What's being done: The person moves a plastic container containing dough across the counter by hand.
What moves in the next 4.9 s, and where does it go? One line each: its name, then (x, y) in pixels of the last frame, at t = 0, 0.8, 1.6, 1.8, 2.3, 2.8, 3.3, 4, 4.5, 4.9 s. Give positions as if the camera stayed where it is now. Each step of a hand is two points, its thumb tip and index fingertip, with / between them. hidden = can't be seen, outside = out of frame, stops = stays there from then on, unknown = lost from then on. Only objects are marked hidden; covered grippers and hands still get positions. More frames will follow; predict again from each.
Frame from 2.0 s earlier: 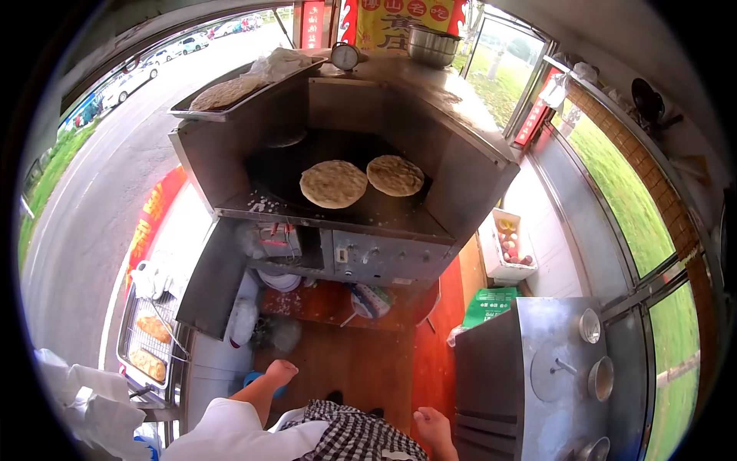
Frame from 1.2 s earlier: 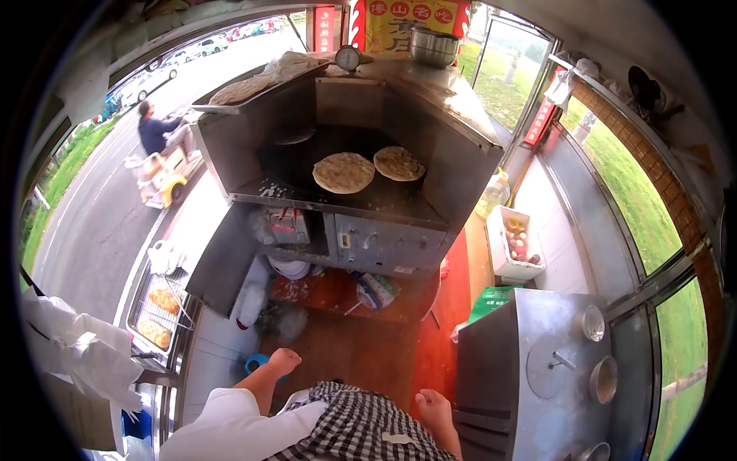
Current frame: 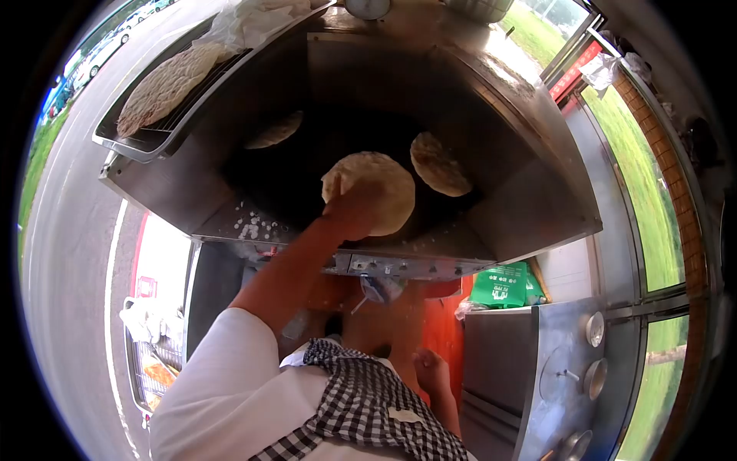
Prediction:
large round flatbread: (368, 194) (305, 178) (345, 179) (345, 179) (345, 179) (345, 179) (345, 179) (344, 191) (357, 194) (363, 196)
round browned flatbread: (440, 165) (440, 165) (441, 158) (440, 163) (417, 184) (418, 180) (444, 175) stops
left hand: (370, 214)/(378, 194) (293, 198)/(302, 172) (450, 183)/(451, 163) (432, 187)/(431, 175) (397, 209)/(393, 201) (422, 214)/(422, 206) (406, 216)/(404, 207) (339, 214)/(333, 202) (331, 193)/(332, 174) (345, 195)/(346, 174)
right hand: (415, 356)/(420, 352) (420, 315)/(422, 311) (432, 332)/(436, 330) (434, 336)/(437, 336) (436, 324)/(439, 321) (430, 326)/(431, 324) (431, 326)/(433, 324) (422, 322)/(424, 320) (418, 331)/(419, 331) (418, 334)/(419, 333)

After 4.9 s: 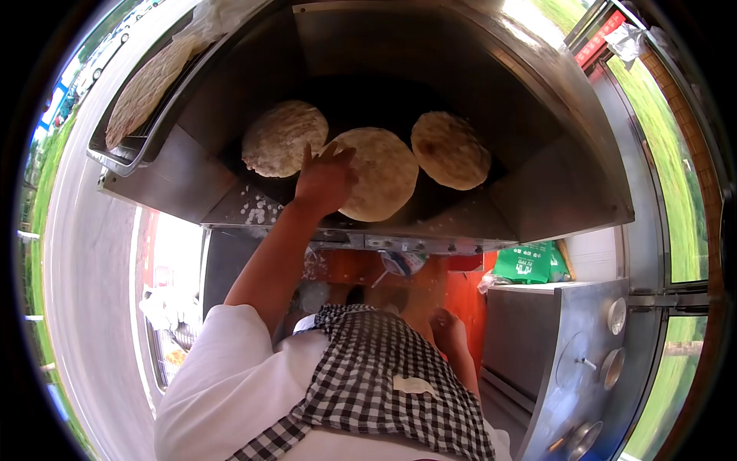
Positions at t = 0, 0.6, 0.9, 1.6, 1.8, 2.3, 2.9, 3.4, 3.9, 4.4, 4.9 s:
large round flatbread: (371, 174) (394, 172) stops
left hand: (351, 174)/(351, 151) (348, 229)/(355, 208) (349, 243)/(351, 235) (360, 289)/(358, 282) (380, 311)/(379, 302) (392, 315)/(394, 298) (337, 308)/(336, 292) (374, 328)/(379, 313) (431, 366)/(438, 353) (449, 389)/(460, 378) (461, 400)/(474, 393)
right hand: (433, 317)/(435, 316) (428, 315)/(431, 312) (425, 318)/(428, 315) (449, 334)/(452, 327) (457, 345)/(459, 339) (464, 351)/(467, 346) (449, 376)/(446, 377) (436, 403)/(435, 406) (461, 403)/(460, 407) (466, 405)/(464, 407) (430, 438)/(425, 438)

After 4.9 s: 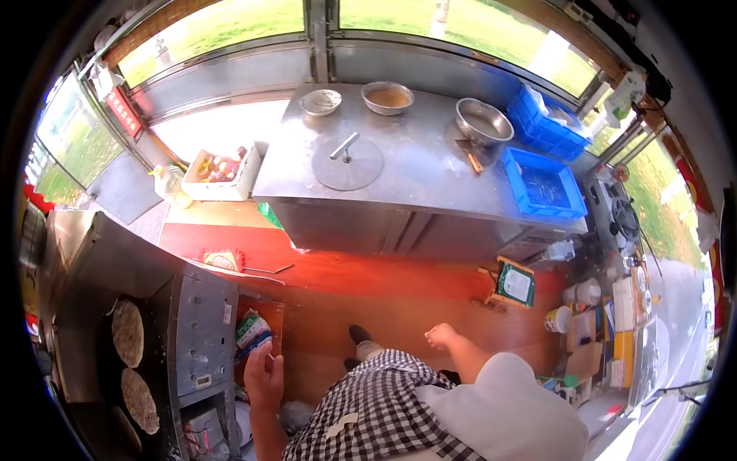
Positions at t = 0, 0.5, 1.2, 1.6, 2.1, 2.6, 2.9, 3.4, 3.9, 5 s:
wooden-handled metal scraper: (470, 156) (470, 156) (470, 156) (470, 156) (469, 152) (493, 128) (490, 130) (540, 147) (527, 152) (528, 151)
left hand: (279, 360)/(271, 346) (315, 325)/(309, 309) (441, 237)/(442, 225) (451, 195)/(449, 187) (447, 148)/(447, 141) (471, 141)/(467, 134) (500, 147)/(496, 141) (516, 166)/(506, 164) stops
right hand: (423, 337)/(425, 340) (450, 328)/(450, 334) (510, 264)/(508, 270) (510, 200)/(508, 202) (475, 161)/(481, 159) (504, 129)/(503, 129) (500, 127)/(496, 127) (552, 146)/(548, 142) (535, 147)/(529, 146) (528, 141)/(525, 145)

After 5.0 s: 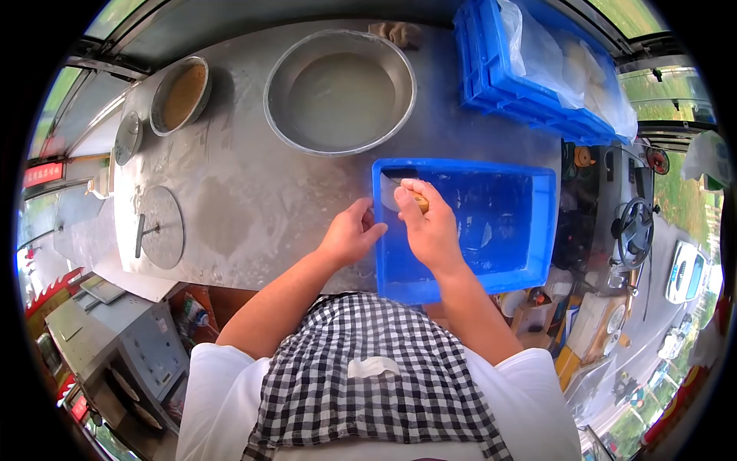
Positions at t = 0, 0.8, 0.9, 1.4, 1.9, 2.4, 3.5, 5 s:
wooden-handled metal scraper: (412, 195) (455, 197) (460, 193) (445, 201) (423, 182) (437, 132) (375, 99) (280, 161)
white dough ball: (390, 194) (390, 194) (390, 194) (413, 193) (382, 145) (324, 115) (331, 105) (217, 192)
left hand: (382, 229)/(374, 206) (383, 227)/(377, 207) (381, 227)/(376, 208) (382, 223)/(373, 197) (395, 155)/(370, 132) (323, 104)/(324, 94) (324, 91)/(312, 84) (232, 192)/(213, 167)
right hand: (400, 192)/(403, 183) (482, 203)/(472, 194) (487, 200)/(478, 190) (466, 207)/(456, 194) (440, 218)/(435, 192) (457, 164)/(458, 139) (390, 95)/(388, 92) (303, 172)/(304, 156)

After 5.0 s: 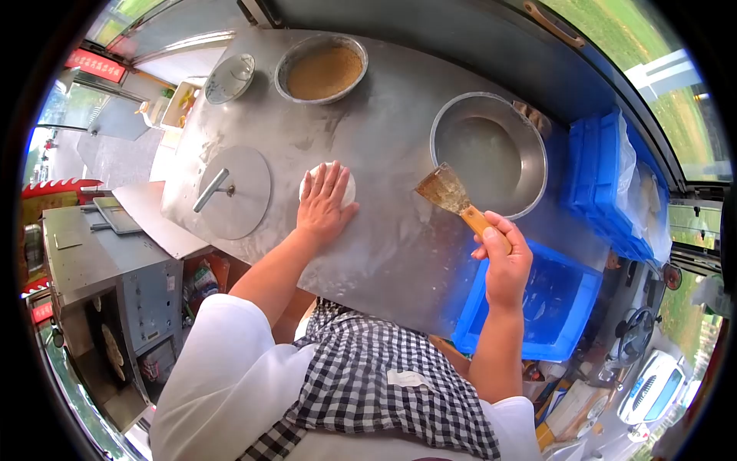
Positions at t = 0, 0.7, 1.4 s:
wooden-handled metal scraper: (463, 207) (401, 208) (385, 199)
left hand: (356, 198)/(345, 163) (326, 208)/(327, 173) (285, 191)/(287, 167)
right hand: (489, 230)/(486, 215) (393, 231)/(410, 211) (298, 200)/(303, 167)

